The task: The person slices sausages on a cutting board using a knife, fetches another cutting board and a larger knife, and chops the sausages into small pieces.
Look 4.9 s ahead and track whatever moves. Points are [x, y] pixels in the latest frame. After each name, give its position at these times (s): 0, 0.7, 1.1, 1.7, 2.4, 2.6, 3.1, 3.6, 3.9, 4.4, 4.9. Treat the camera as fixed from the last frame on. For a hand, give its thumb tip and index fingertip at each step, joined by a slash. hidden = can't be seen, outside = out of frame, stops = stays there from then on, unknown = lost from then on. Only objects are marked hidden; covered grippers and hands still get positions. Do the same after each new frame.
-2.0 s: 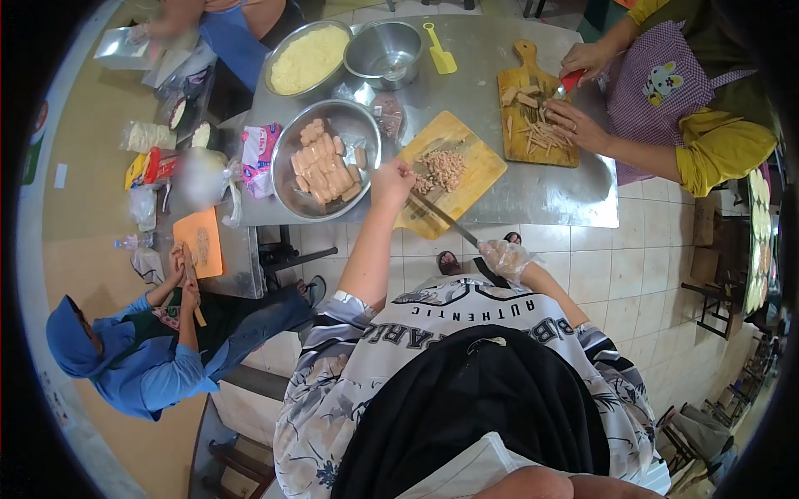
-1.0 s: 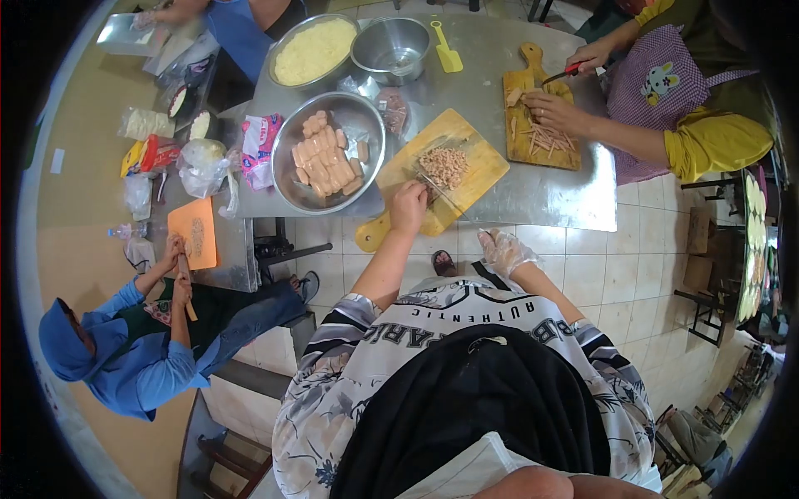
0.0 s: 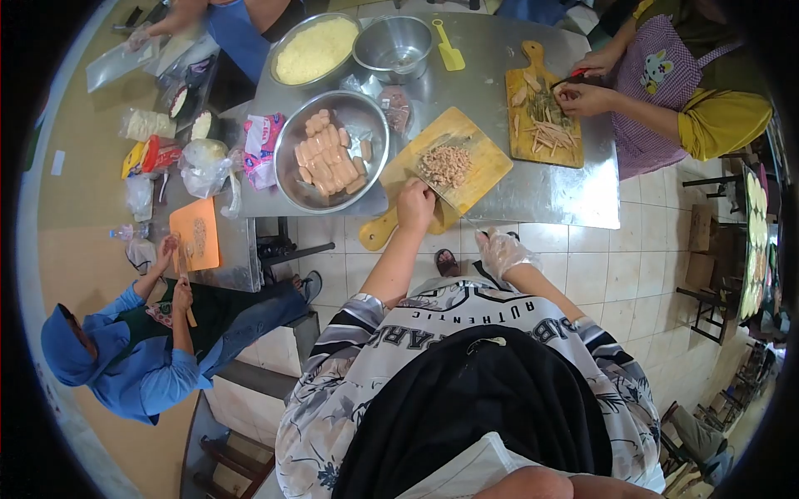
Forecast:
large black-handled knife: [449, 207] [443, 197] [441, 202] [443, 209] [440, 205] [456, 186] [453, 193] [471, 189] [508, 204] [579, 216] [618, 211]
left hand: [428, 191]/[426, 190] [423, 189]/[421, 187] [418, 190]/[413, 188] [418, 194]/[411, 192] [412, 189]/[411, 177] [411, 196]/[411, 185] [415, 199]/[412, 184] [480, 218]/[477, 182] [469, 193]/[467, 159] [534, 168]/[538, 144] [565, 144]/[557, 121]
right hand: [478, 234]/[490, 239] [470, 227]/[479, 228] [469, 226]/[479, 231] [474, 235]/[484, 243] [462, 225]/[470, 236] [474, 210]/[480, 224] [474, 216]/[483, 229] [498, 222]/[510, 214] [535, 240]/[546, 230] [604, 260]/[606, 256] [638, 256]/[638, 253]

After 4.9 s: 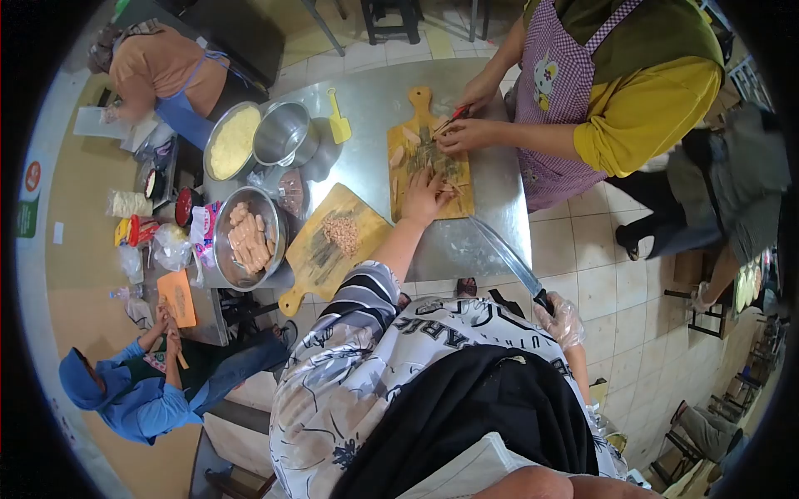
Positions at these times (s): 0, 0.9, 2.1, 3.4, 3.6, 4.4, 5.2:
large black-handled knife: [512, 259] [496, 253] [346, 267] [336, 273] [339, 268] [337, 274] [333, 275]
handful of long sausage strips: [439, 188] [409, 163] [322, 262] stops
left hand: [450, 194]/[440, 172] [401, 152]/[403, 153] [330, 267]/[308, 247] [322, 261]/[321, 256] [321, 260]/[320, 256] [320, 263]/[319, 259] [317, 263]/[316, 262]
right hand: [537, 308]/[543, 301] [527, 293]/[534, 287] [371, 297]/[386, 299] [360, 307]/[376, 306] [359, 296]/[376, 297] stops

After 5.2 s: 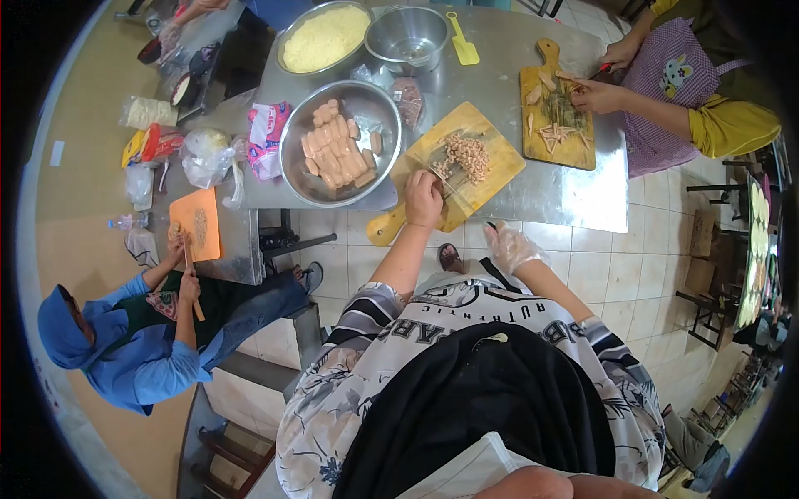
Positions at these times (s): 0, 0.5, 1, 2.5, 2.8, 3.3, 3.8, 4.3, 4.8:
handful of long sausage strips: [441, 187] [442, 186] [440, 190] [438, 194] [438, 199] [435, 198] [435, 195] [418, 205] [418, 205]
left hand: [434, 184]/[434, 182] [437, 187]/[437, 179] [434, 187]/[435, 183] [429, 192]/[430, 186] [430, 191]/[430, 187] [430, 194]/[427, 190] [429, 192]/[429, 187] [474, 362]/[498, 336] [445, 473]/[474, 463]
right hand: [488, 228]/[498, 232] [479, 218]/[488, 224] [482, 225]/[492, 228] [478, 229]/[488, 232] [476, 231]/[486, 236] [480, 237]/[491, 235] [474, 219]/[483, 225] stops

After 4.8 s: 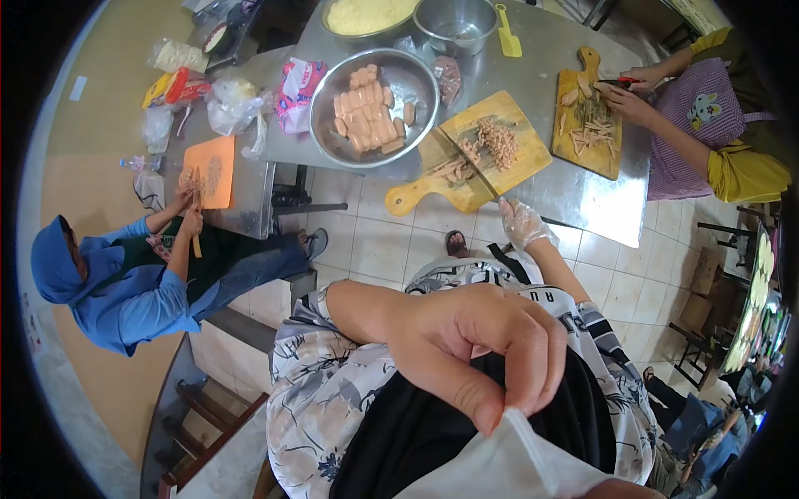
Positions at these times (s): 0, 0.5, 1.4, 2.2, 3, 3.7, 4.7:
left hand: [481, 434]/[508, 425] [508, 364]/[532, 348] [452, 166]/[446, 154] [468, 173]/[465, 161] [465, 168]/[465, 164] stops
right hand: [501, 202]/[507, 213] [502, 201]/[508, 212] [501, 210]/[505, 216] [505, 211]/[510, 219] [500, 207]/[508, 213] [505, 221]/[515, 226] [506, 221]/[513, 229]

